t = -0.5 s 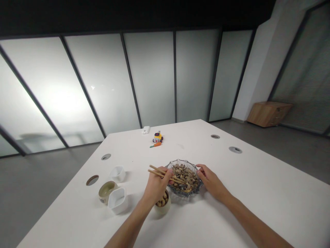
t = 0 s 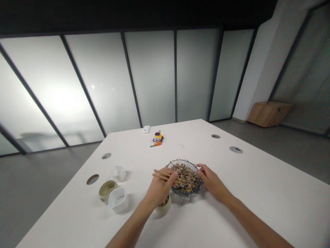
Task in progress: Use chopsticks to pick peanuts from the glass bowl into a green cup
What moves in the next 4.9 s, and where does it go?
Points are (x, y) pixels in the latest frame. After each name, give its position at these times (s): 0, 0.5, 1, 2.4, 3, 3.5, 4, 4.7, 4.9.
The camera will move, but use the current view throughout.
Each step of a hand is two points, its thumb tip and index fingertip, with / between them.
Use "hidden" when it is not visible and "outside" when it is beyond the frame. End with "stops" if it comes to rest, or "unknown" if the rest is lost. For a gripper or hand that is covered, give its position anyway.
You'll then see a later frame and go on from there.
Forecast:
pair of wooden chopsticks: (171, 178) (171, 178) (168, 176) (138, 170) (158, 171) (168, 179) (169, 179) (164, 175) (145, 166)
left hand: (176, 172)/(178, 180) (178, 172)/(178, 180) (175, 169)/(176, 178) (149, 162)/(147, 172) (167, 164)/(168, 173) (176, 173)/(177, 181) (176, 173)/(177, 182) (171, 167)/(172, 177) (157, 161)/(157, 170)

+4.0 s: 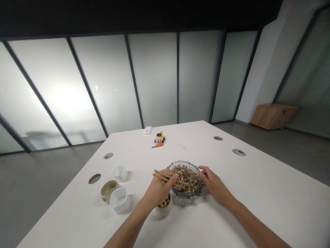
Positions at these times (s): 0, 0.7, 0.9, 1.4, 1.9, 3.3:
pair of wooden chopsticks: (171, 180) (166, 176) (147, 167) (151, 172) (170, 181) (169, 180)
left hand: (177, 175)/(178, 184) (173, 169)/(173, 178) (159, 161)/(158, 171) (162, 164)/(162, 174) (178, 172)/(179, 182) (177, 170)/(175, 182)

